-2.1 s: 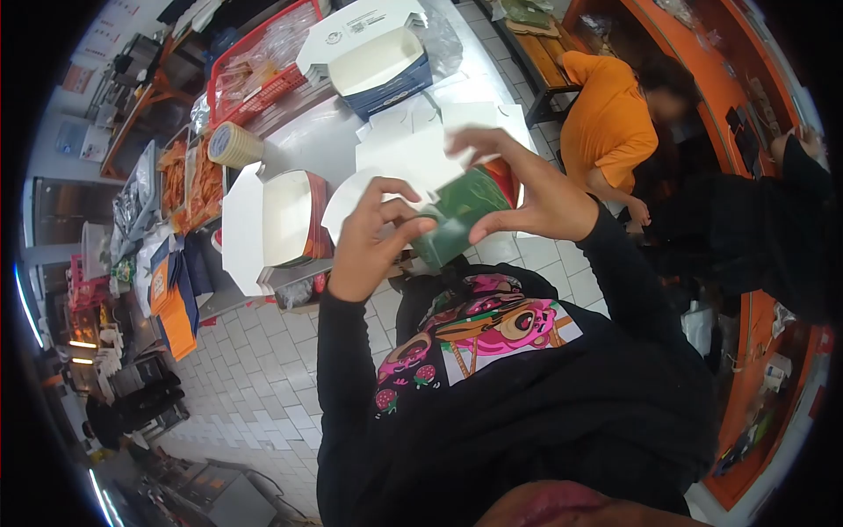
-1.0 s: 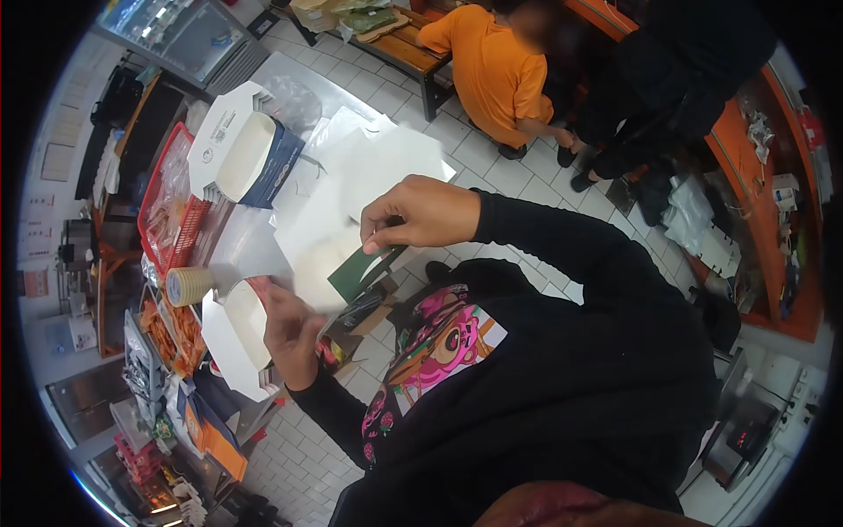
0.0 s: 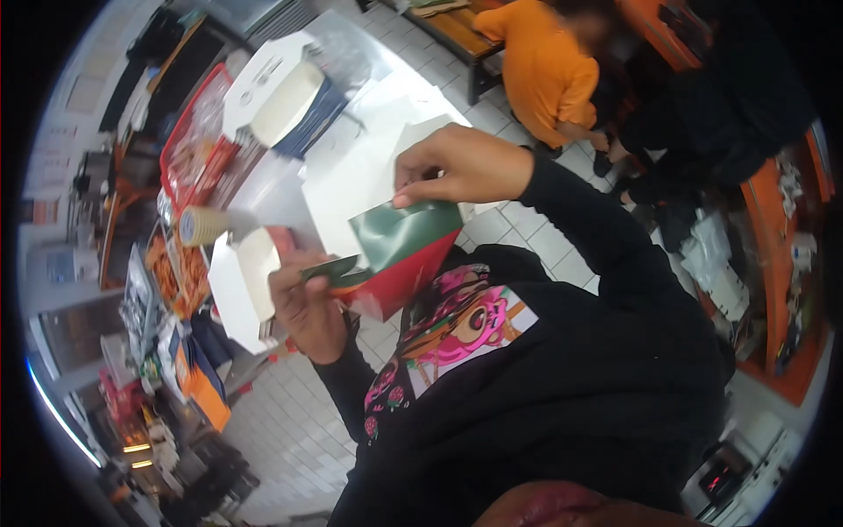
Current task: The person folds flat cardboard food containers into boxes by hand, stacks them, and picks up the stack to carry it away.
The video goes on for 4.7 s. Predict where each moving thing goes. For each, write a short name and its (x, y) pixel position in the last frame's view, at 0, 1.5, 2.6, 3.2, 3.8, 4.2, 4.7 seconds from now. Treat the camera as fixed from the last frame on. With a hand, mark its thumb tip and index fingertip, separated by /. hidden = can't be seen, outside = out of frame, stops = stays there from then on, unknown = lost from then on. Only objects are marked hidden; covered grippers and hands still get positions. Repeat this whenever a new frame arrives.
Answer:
red and green cardboard food box: (375, 224) (366, 220) (350, 276) (314, 289) (226, 281) (252, 287) (260, 287)
left hand: (320, 275)/(311, 273) (363, 271)/(351, 261) (294, 299)/(272, 283) (238, 327)/(248, 310) (267, 337)/(241, 335) (296, 319)/(286, 318) (301, 320)/(291, 328)
right hand: (401, 209)/(409, 197) (388, 257)/(377, 245) (359, 257)/(330, 254) (288, 277)/(260, 278) (203, 267)/(195, 250) (240, 258)/(231, 245) (252, 253)/(237, 244)

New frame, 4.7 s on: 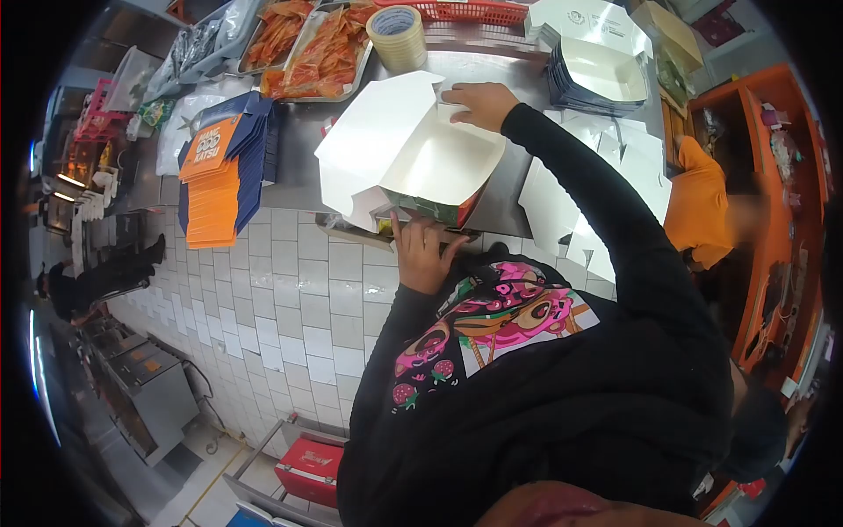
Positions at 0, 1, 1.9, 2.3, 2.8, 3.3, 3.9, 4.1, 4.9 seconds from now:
red and green cardboard food box: (428, 158) (433, 155) (443, 151) (447, 146) (454, 147) (490, 161) stops
red and green cardboard food box: (586, 191) (586, 191) (586, 191) (586, 191) (586, 191) (641, 204) (660, 214) (661, 211) (736, 302)
left hand: (462, 235)/(441, 231) (437, 228)/(414, 219) (436, 224)/(411, 213) (446, 223)/(431, 204) (446, 220)/(436, 200) (572, 251)/(592, 235) (590, 224)/(585, 216) (595, 237)/(596, 224) (647, 261)/(642, 255)
right hand: (454, 122)/(443, 97) (431, 220)/(434, 209) (443, 221)/(442, 211) (450, 123)/(450, 104) (475, 89)/(465, 88) (621, 276)/(624, 252) (639, 244)/(636, 241) (638, 220)/(635, 221) (679, 262)/(684, 249)

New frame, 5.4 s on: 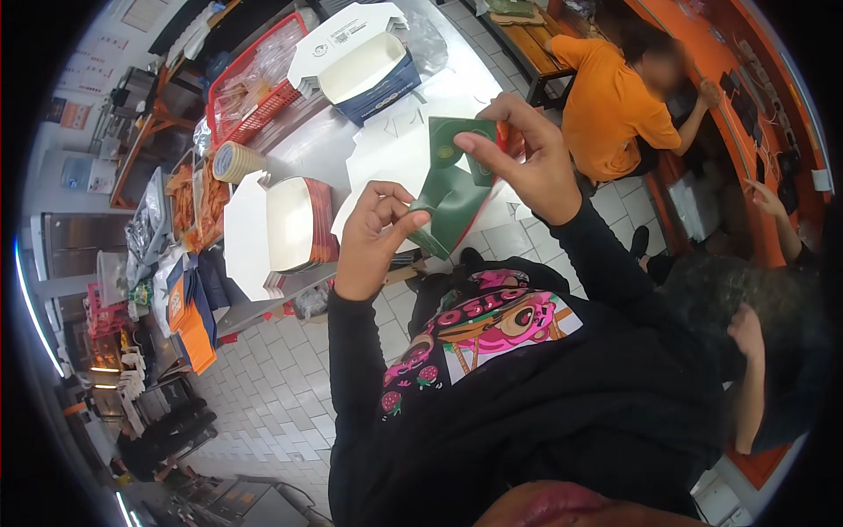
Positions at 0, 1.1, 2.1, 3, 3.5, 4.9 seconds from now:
red and green cardboard food box: (435, 184) (423, 149) (452, 185) (398, 162) (395, 246) (271, 230)
left hand: (422, 213)/(404, 198) (332, 191)/(309, 174) (418, 231)/(405, 214) (351, 190)/(332, 178) (343, 264)/(321, 244) (317, 270)/(296, 276)
right hand: (461, 151)/(472, 134) (510, 145)/(505, 135) (492, 194)/(485, 184) (477, 192)/(459, 180) (456, 224)/(429, 215) (265, 195)/(257, 182)

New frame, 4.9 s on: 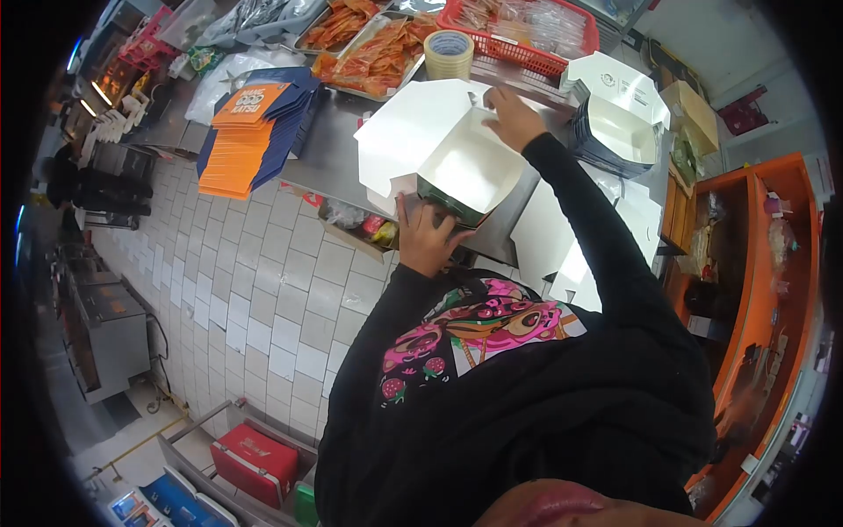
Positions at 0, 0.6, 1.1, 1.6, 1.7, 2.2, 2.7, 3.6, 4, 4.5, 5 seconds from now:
red and green cardboard food box: (566, 244) (566, 244) (566, 244) (566, 244) (566, 244) (566, 244) (671, 272) (684, 307) (689, 323) (692, 369) (689, 427)
left hand: (470, 232)/(447, 218) (458, 238)/(463, 227) (442, 229)/(427, 215) (450, 223)/(443, 206) (449, 221)/(443, 204) (555, 281)/(571, 265) (570, 265)/(570, 260) (628, 306)/(629, 298) (625, 295)/(620, 271) (604, 321)/(595, 308) (592, 337)/(590, 317)
right hand: (481, 125)/(486, 108) (441, 208)/(454, 204) (445, 226)/(448, 214) (476, 123)/(482, 125) (480, 115)/(481, 121) (591, 311)/(605, 278) (618, 294)/(617, 291) (657, 307)/(662, 301) (707, 308)/(706, 293) (646, 321)/(666, 316) (635, 312)/(649, 303)

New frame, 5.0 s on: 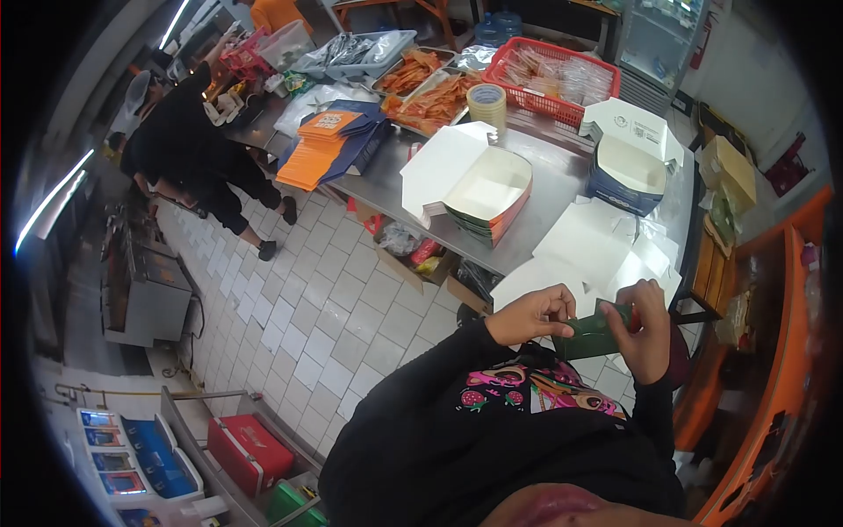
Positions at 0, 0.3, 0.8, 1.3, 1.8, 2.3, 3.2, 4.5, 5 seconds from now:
red and green cardboard food box: (573, 300) (570, 297) (592, 229) (627, 262) (627, 288) (621, 288) (626, 283) (483, 196) (485, 166)
left hand: (567, 337)/(567, 317) (562, 336)/(564, 316) (516, 257)/(524, 223) (581, 258)/(586, 238) (602, 282)/(596, 277) (601, 298)/(602, 290) (613, 302)/(602, 295) (431, 172)/(421, 168) (471, 238)/(473, 216)
right hand: (610, 307)/(624, 296) (587, 333)/(599, 317) (683, 283)/(687, 255) (645, 297)/(648, 291) (633, 293)/(640, 291) (618, 301)/(624, 298) (630, 313)/(634, 292) (516, 165)/(496, 143) (483, 141)/(489, 125)

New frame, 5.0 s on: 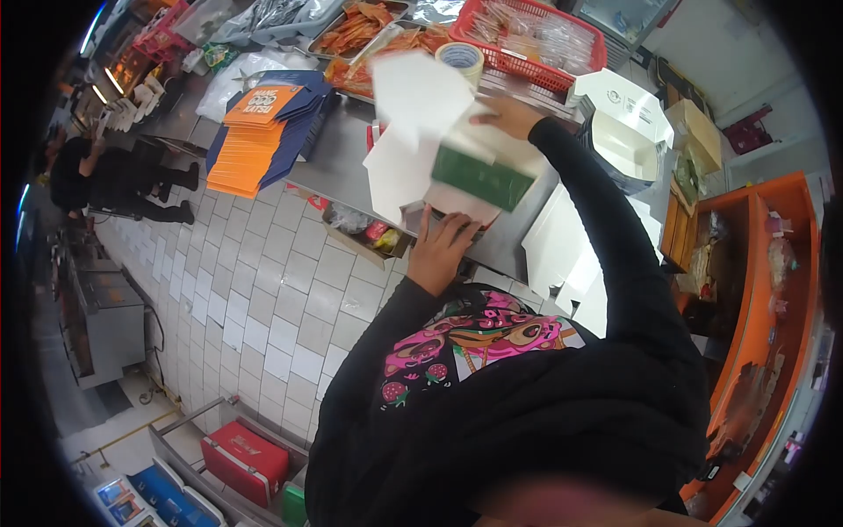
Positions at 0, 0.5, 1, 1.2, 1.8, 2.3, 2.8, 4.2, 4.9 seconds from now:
red and green cardboard food box: (468, 145) (460, 164) (470, 161) (471, 164) (463, 169) (460, 165) stops
red and green cardboard food box: (569, 244) (569, 244) (569, 244) (569, 244) (569, 244) (569, 244) (655, 291) (641, 432) (660, 442)
left hand: (469, 244)/(471, 220) (470, 240)/(457, 224) (464, 240)/(463, 213) (456, 241)/(455, 220) (445, 232)/(446, 211) (453, 234)/(461, 210) (564, 301)/(575, 295) (625, 309)/(615, 292) (607, 317)/(599, 298)
right hand: (473, 120)/(474, 98) (487, 139)/(490, 114) (444, 204)/(460, 204) (444, 211)/(457, 210) (488, 126)/(496, 116) (563, 187)/(565, 173) (600, 334)/(609, 313) (700, 305)/(711, 269) (645, 298)/(660, 293)

